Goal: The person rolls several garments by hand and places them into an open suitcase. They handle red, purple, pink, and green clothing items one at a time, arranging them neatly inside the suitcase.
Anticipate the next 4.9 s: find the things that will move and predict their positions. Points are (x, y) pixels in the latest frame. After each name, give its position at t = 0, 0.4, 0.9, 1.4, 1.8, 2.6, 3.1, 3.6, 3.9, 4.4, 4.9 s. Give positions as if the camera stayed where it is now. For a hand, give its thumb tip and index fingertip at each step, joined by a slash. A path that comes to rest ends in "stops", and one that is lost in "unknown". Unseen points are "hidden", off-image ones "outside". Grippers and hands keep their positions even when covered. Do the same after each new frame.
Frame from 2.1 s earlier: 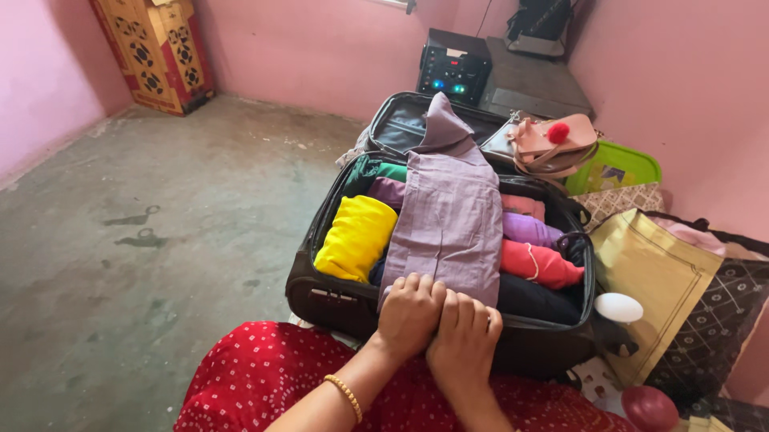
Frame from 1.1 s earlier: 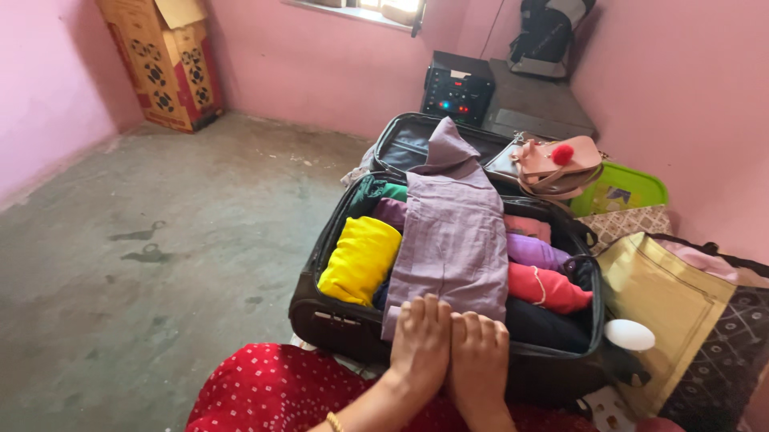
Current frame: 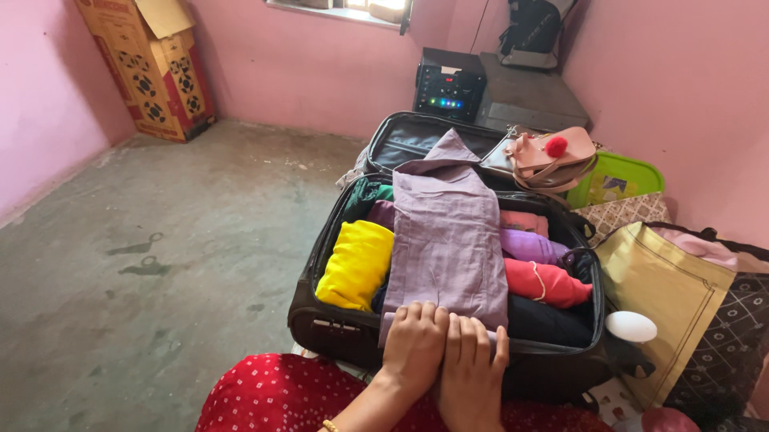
mauve purple garment: (447, 244) (448, 243) (445, 244) (444, 243) (446, 242) (445, 250) (448, 253) (451, 252) (451, 259) (448, 261) (444, 255)
left hand: (440, 329)/(439, 317) (449, 336)/(450, 311) (440, 334)/(439, 310) (438, 347)/(437, 324) (440, 331)/(441, 314) (439, 336)/(440, 324) (441, 342)/(443, 319) (446, 346)/(452, 314) (447, 331)/(447, 312) (446, 356)/(447, 324) (438, 339)/(435, 302)
right hand: (448, 352)/(455, 318) (451, 335)/(457, 312) (446, 337)/(452, 317) (446, 350)/(452, 316) (450, 340)/(456, 314) (456, 346)/(460, 311) (457, 354)/(462, 313) (456, 343)/(458, 313) (457, 355)/(463, 316) (460, 354)/(459, 326) (450, 332)/(457, 300)

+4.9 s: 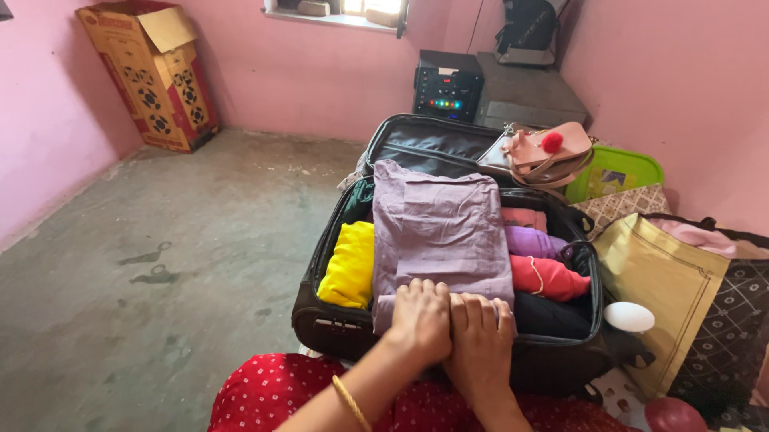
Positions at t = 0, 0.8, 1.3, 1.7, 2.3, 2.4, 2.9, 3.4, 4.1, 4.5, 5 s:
mauve purple garment: (441, 250) (441, 255) (444, 255) (444, 259) (444, 262) (446, 264) (442, 275) (447, 277) (438, 275) (431, 278) (424, 295)
left hand: (438, 332)/(434, 296) (437, 346)/(442, 308) (442, 325)/(445, 298) (444, 359)/(449, 315) (445, 334)/(443, 301) (447, 347)/(450, 300) (451, 352)/(453, 317) (447, 357)/(454, 316) (447, 336)/(448, 302) (434, 344)/(435, 297) (439, 359)/(441, 320)
right hand: (448, 325)/(454, 293) (444, 339)/(452, 306) (456, 344)/(457, 298) (456, 341)/(458, 311) (456, 342)/(462, 301) (458, 338)/(462, 302) (461, 359)/(464, 311) (470, 359)/(465, 313) (455, 349)/(456, 303) (446, 346)/(453, 301) (450, 365)/(450, 314)

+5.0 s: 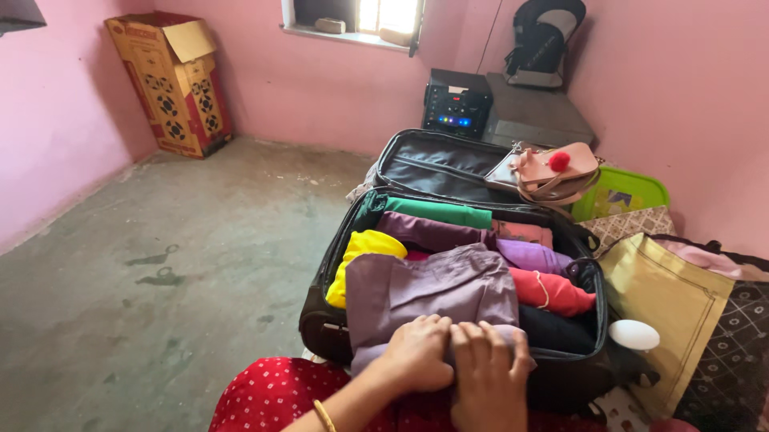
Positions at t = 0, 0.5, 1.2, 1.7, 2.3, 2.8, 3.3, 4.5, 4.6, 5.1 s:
mauve purple garment: (433, 304) (433, 303) (425, 308) (430, 319) (413, 303) (419, 323) (429, 315) (517, 263) (517, 264) (526, 259)
left hand: (445, 368)/(448, 330) (438, 354)/(444, 313) (455, 344)/(451, 311) (441, 354)/(441, 311) (425, 329)/(433, 281) (416, 328)/(415, 306) (406, 344)/(413, 297) (486, 276)/(501, 248) (503, 276)/(501, 251) (507, 268)/(503, 239)
right hand: (456, 374)/(458, 322) (457, 354)/(451, 309) (463, 346)/(461, 307) (457, 358)/(461, 293) (438, 320)/(453, 287) (422, 351)/(455, 316) (438, 345)/(428, 287) (522, 287)/(519, 242) (523, 286)/(517, 242) (553, 251)/(542, 234)

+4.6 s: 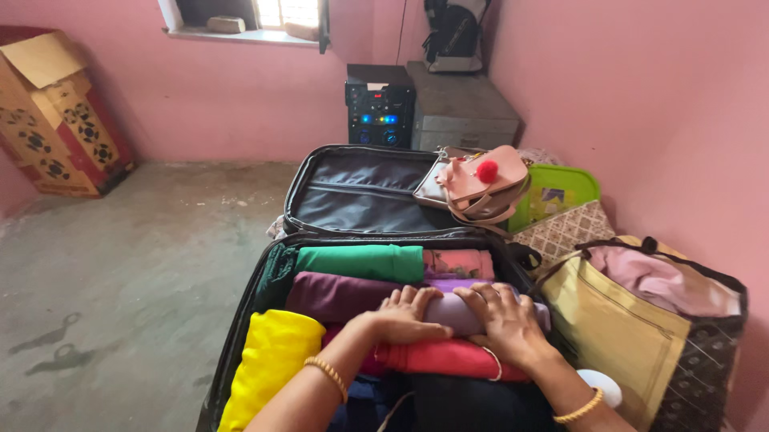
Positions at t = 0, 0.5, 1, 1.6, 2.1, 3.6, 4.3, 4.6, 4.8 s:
mauve purple garment: (459, 313) (468, 307) (472, 310) (448, 318) (443, 318) (459, 311) (463, 312) (472, 311) (478, 310)
light pink garment: (651, 276) (651, 276) (651, 276) (651, 276) (651, 276) (659, 274) (676, 157) (517, 265) (474, 330)
left hand: (445, 335)/(440, 296) (448, 324)/(439, 285) (430, 319)/(417, 295) (518, 332)/(494, 285) (403, 296)/(402, 278) (520, 338)/(502, 289) (538, 348)/(503, 283) (486, 327)/(430, 280) (425, 313)/(378, 288)
right hand: (470, 339)/(455, 286) (497, 286)/(483, 264) (620, 256)/(631, 260) (585, 286)/(577, 271) (523, 321)/(498, 288) (640, 276)/(653, 282) outside (602, 178)/(570, 182) (518, 226)/(501, 233)

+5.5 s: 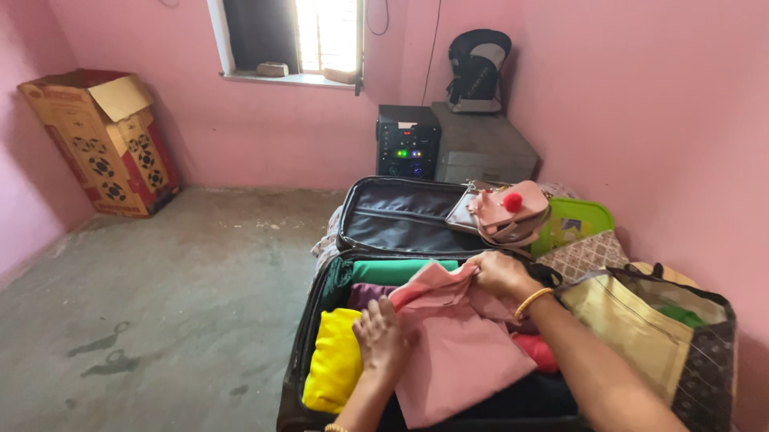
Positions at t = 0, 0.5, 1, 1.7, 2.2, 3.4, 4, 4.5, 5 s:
light pink garment: (454, 342) (456, 252) (434, 286) (444, 299) (468, 367) (467, 380) (469, 381) (470, 377) (465, 371)
left hand: (413, 330)/(382, 292) (434, 337)/(429, 344) (427, 361)/(412, 341) (495, 409)/(470, 363) outside outside outside outside outside
right hand: (471, 274)/(459, 268) (462, 167)/(469, 169) (439, 269)/(447, 240) (515, 362)/(497, 352) outside outside outside outside outside

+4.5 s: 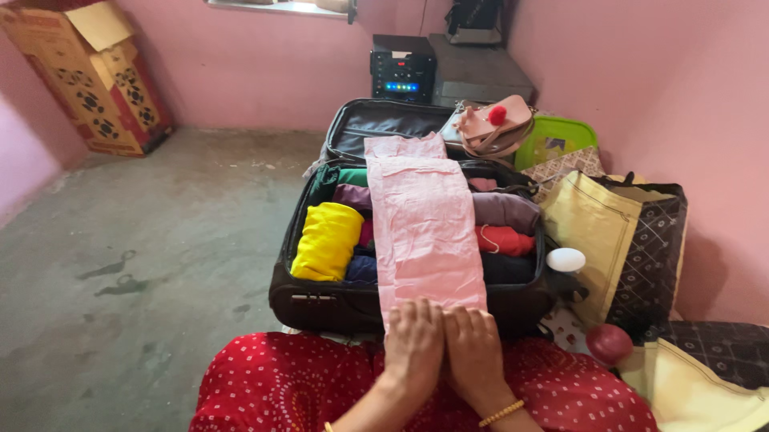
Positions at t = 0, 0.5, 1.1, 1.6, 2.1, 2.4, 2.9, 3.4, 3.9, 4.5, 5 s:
mauve purple garment: (502, 211) (502, 211) (502, 211) (502, 211) (502, 211) (502, 211) (502, 211) (502, 211) (485, 209) (496, 206) (496, 206)
light pink garment: (424, 230) (422, 231) (421, 233) (427, 242) (426, 237) (418, 234) (421, 227) (416, 207) (428, 160) (419, 223) (413, 223)
left hand: (425, 328)/(428, 298) (428, 340)/(427, 326) (420, 312)/(417, 305) (429, 325)/(427, 312) (430, 312)/(427, 291) (424, 317)/(421, 306) (420, 291)/(419, 276) (417, 263)/(404, 243) (407, 175)/(408, 145) (415, 302)/(417, 275) (425, 294)/(421, 268)
right hand: (443, 334)/(445, 312) (439, 335)/(440, 310) (438, 336)/(434, 304) (445, 340)/(438, 312) (437, 326)/(438, 301) (432, 313)/(432, 287) (428, 315)/(433, 276) (467, 232)/(461, 225) (475, 222)/(483, 205) (482, 236)/(488, 222) (429, 296)/(428, 274)

